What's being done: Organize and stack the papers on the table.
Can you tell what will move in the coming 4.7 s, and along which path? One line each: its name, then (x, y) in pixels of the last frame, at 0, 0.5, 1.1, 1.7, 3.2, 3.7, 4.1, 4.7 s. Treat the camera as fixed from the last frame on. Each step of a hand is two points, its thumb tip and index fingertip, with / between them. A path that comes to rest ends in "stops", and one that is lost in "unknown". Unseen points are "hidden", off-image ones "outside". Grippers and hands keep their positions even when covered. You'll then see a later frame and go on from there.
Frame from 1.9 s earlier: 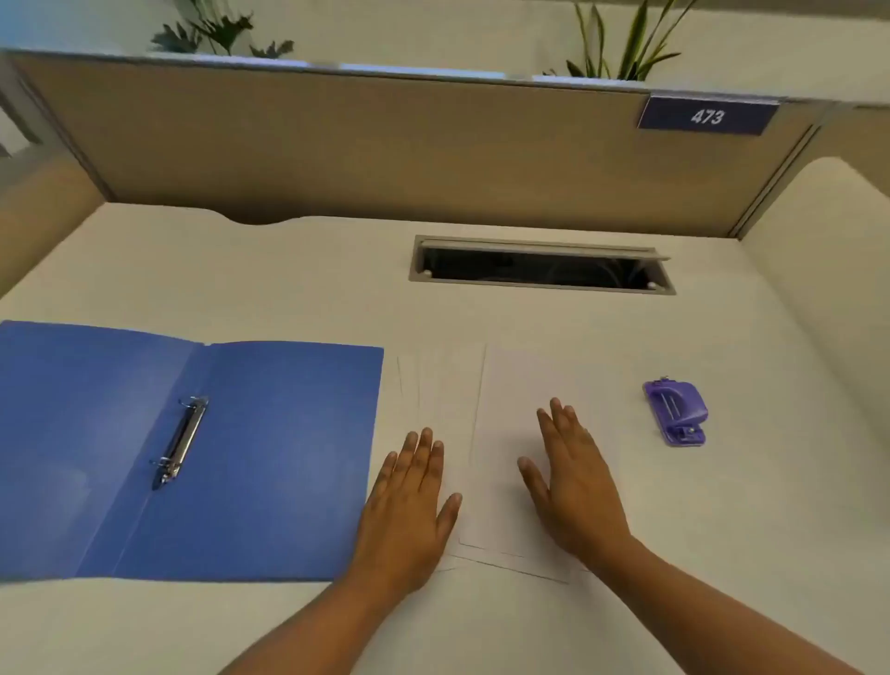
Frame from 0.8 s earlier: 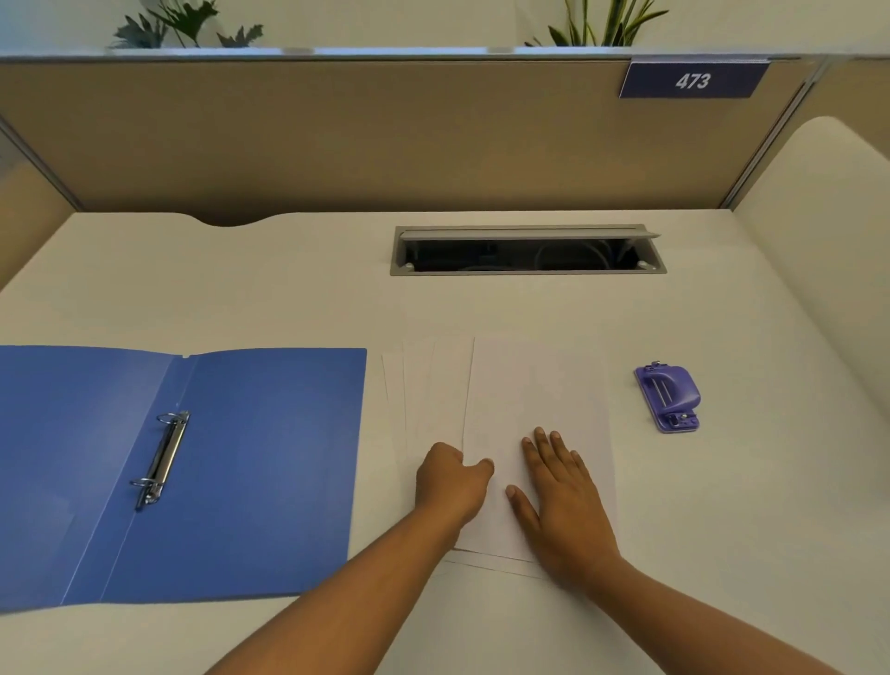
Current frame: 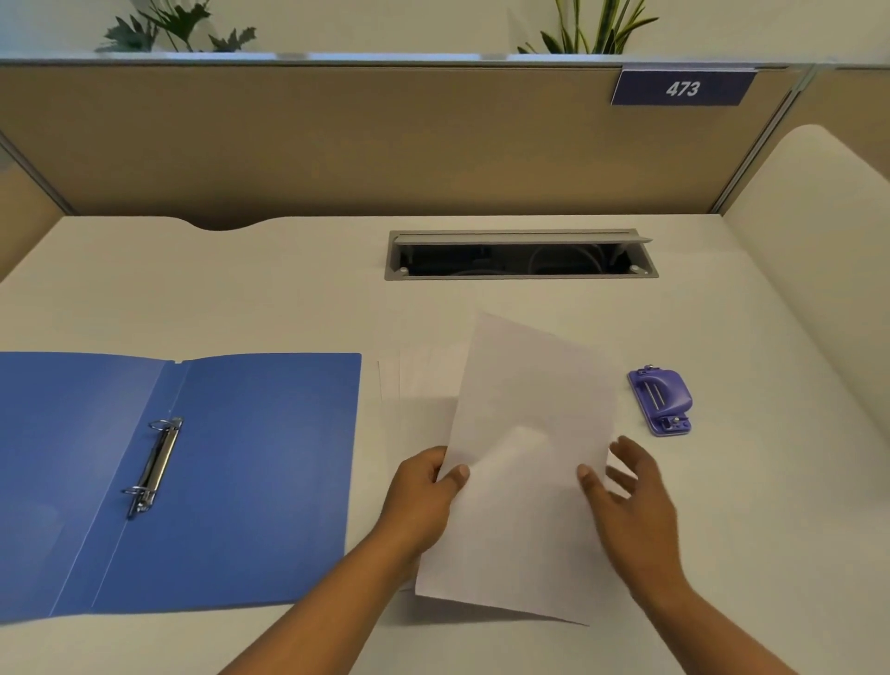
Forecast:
stack of white paper sheets: (526, 470) (556, 510) (594, 519) (596, 514) (613, 517) (517, 482) (531, 497) (588, 496)
left hand: (461, 459)/(474, 450) (436, 481)/(422, 476) (420, 513)/(381, 501) (416, 509)/(389, 503) (295, 436)/(310, 417) (389, 490)/(412, 482) (435, 522)/(423, 490) (423, 491)/(373, 487)
right hand: (582, 467)/(616, 438) (621, 524)/(611, 514) (653, 544)/(644, 532) (656, 541)/(648, 530) (671, 549)/(666, 530) (604, 507)/(586, 494) (627, 473)/(594, 492) (638, 540)/(632, 515)

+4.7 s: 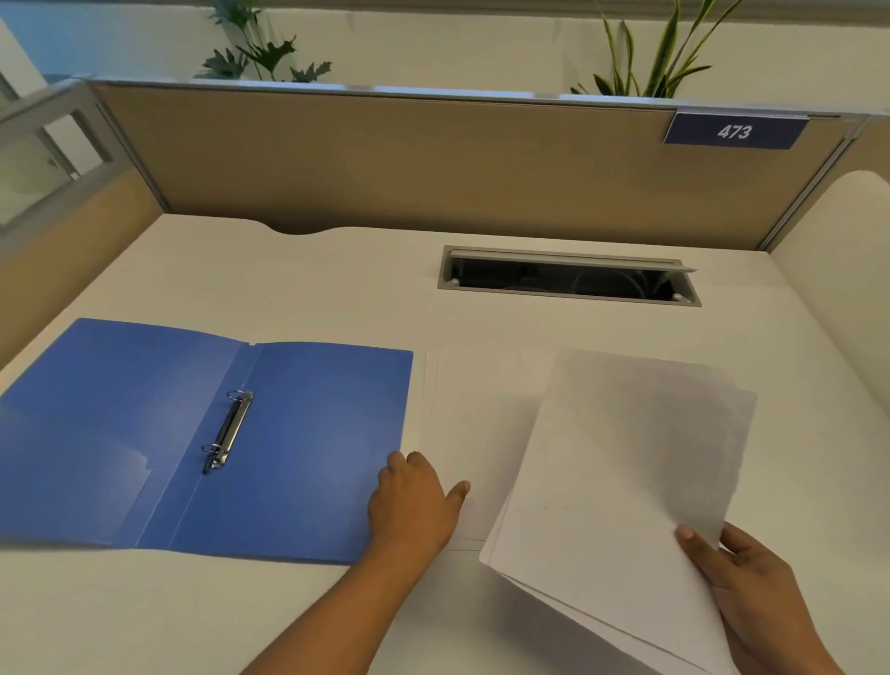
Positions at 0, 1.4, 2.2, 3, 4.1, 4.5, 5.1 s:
stack of white paper sheets: (626, 494) (632, 496) (613, 490) (579, 447) (632, 489) (659, 495) (628, 491)
left hand: (468, 475)/(420, 469) (446, 482)/(416, 469) (417, 419)/(435, 416) (490, 485)/(492, 443) (487, 506)/(406, 480) (480, 511)/(416, 490) (391, 377)/(401, 374)
right hand: (673, 534)/(668, 517) (684, 530)/(686, 516) (655, 527)/(652, 511) (664, 481)/(641, 475) (707, 528)/(697, 505) (737, 530)/(726, 509) (692, 534)/(683, 512)

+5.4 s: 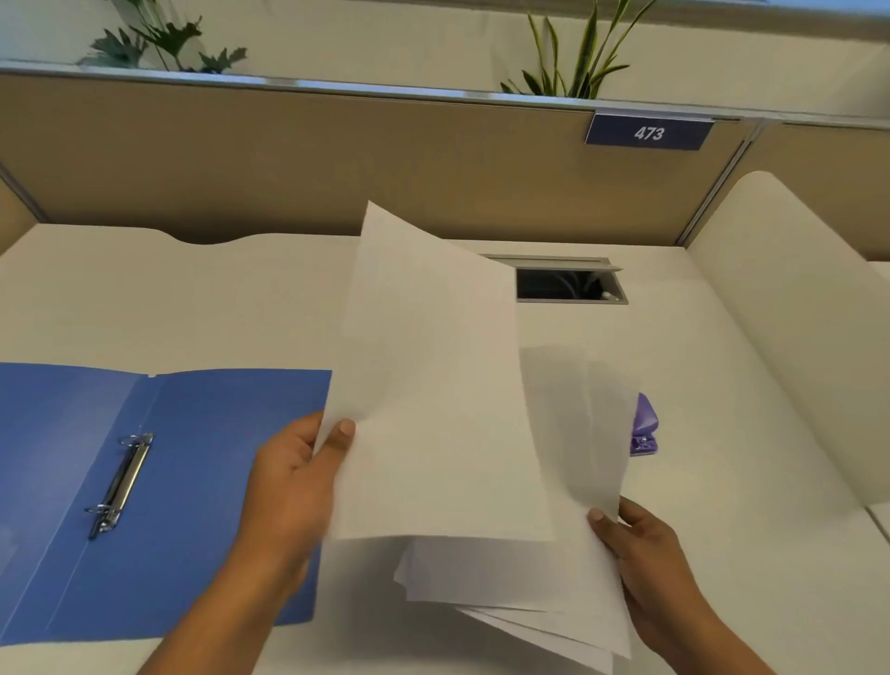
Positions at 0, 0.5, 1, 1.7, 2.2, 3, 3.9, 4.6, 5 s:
stack of white paper sheets: (501, 459) (485, 467) (494, 414) (485, 411) (499, 366) (499, 378) (492, 401) (481, 411) (465, 357)
left hand: (346, 420)/(366, 412) (389, 452)/(375, 442) (433, 412)/(437, 399) (444, 360)/(453, 351) (453, 357)/(453, 339) (391, 365)/(400, 348) (410, 416)/(403, 393) (428, 402)/(422, 385) (415, 368)/(417, 346)
right hand: (590, 516)/(579, 496) (565, 486)/(551, 470) (557, 433)/(540, 430) (531, 377)/(527, 373) (518, 394)/(526, 363) (584, 414)/(581, 386) (554, 426)/(559, 394) (555, 457)/(555, 418) (550, 374)/(531, 359)

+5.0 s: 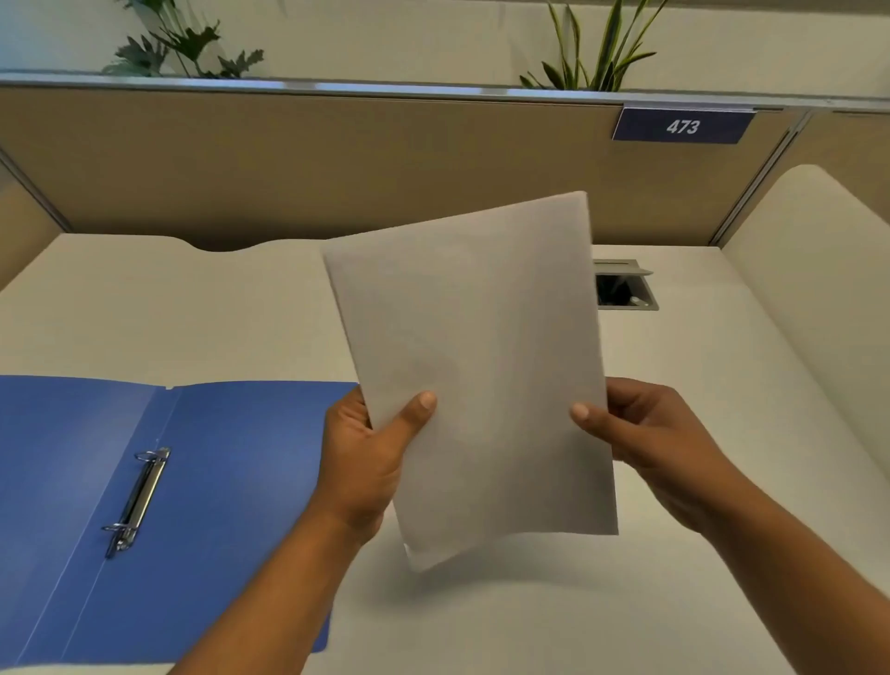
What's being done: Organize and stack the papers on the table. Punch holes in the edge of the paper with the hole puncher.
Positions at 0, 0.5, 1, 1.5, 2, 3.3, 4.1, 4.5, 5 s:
stack of white paper sheets: (484, 383) (502, 395) (508, 382) (532, 428) (577, 462) (601, 462) (601, 465) (604, 459) (606, 460)
left hand: (429, 396)/(432, 371) (454, 408)/(444, 381) (472, 409)/(461, 387) (500, 410)/(489, 405) (552, 437)/(539, 435) (575, 434)/(557, 435) (574, 436)/(554, 440) (575, 436)/(564, 434) (576, 436)/(561, 435)
right hand: (577, 402)/(556, 382) (526, 405)/(530, 371) (528, 416)/(528, 386) (629, 357)/(618, 364) (662, 372)/(665, 404) (661, 388)/(660, 407) (670, 391)/(670, 413) stops

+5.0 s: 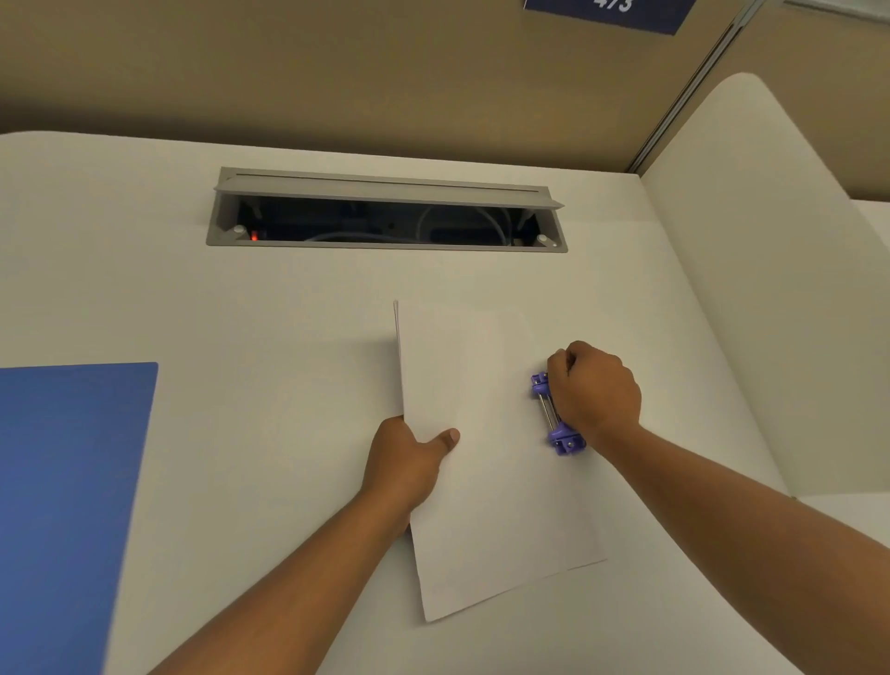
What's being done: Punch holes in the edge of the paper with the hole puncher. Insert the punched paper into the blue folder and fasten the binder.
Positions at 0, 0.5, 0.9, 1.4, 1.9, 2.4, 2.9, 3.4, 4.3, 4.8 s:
stack of white paper sheets: (489, 452) (491, 455) (487, 453) (483, 452) (381, 421) (289, 448) (262, 504) (327, 516) (363, 510) (410, 520)
blue ring binder: (64, 512) (64, 512) (64, 512) (64, 512) (64, 512) (64, 512) (64, 512) (64, 512) outside (161, 555)
left hand: (457, 423)/(437, 425) (456, 422)/(438, 428) (452, 423)/(439, 421) (451, 419)/(437, 416) (342, 432)/(329, 424) (205, 511)/(177, 532) (109, 551)/(118, 566) outside outside/(189, 660) outside
right hand: (568, 353)/(572, 381) (572, 357)/(574, 383) (574, 360)/(576, 382) (556, 346)/(565, 379) (448, 395)/(439, 377) (325, 495)/(327, 447) (326, 521)/(325, 510) (361, 551)/(359, 542) (409, 549)/(400, 530) (450, 546)/(450, 532)

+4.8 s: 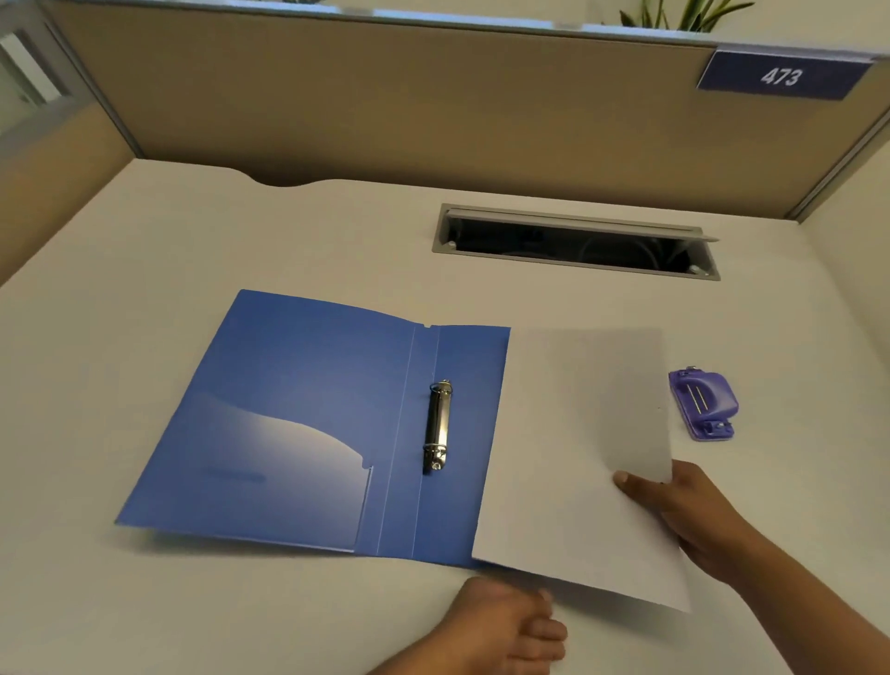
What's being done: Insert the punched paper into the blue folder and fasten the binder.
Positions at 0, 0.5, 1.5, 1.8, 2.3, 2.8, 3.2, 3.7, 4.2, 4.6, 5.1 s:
stack of white paper sheets: (581, 452) (563, 445) (563, 445) (563, 445) (560, 449) (582, 457) (593, 375) (592, 358) (547, 333) (515, 375) (529, 451)
left hand: (558, 592)/(559, 609) (406, 449)/(405, 442) (419, 448)/(429, 446) (417, 471)/(410, 441) (520, 488)/(494, 470) (527, 488)/(499, 460) (539, 371)/(532, 356) (544, 369)/(534, 343) (510, 346)/(508, 344) (474, 368)/(466, 356) (410, 435)/(415, 424)
right hand: (616, 475)/(612, 471) (618, 448)/(657, 465) (452, 443)/(451, 446) (513, 421)/(523, 390) (611, 453)/(643, 472) (629, 458)/(623, 458) (641, 423)/(626, 406) (603, 386)/(631, 339) (622, 369)/(655, 333) (575, 459)/(588, 429) (639, 481)/(620, 462)

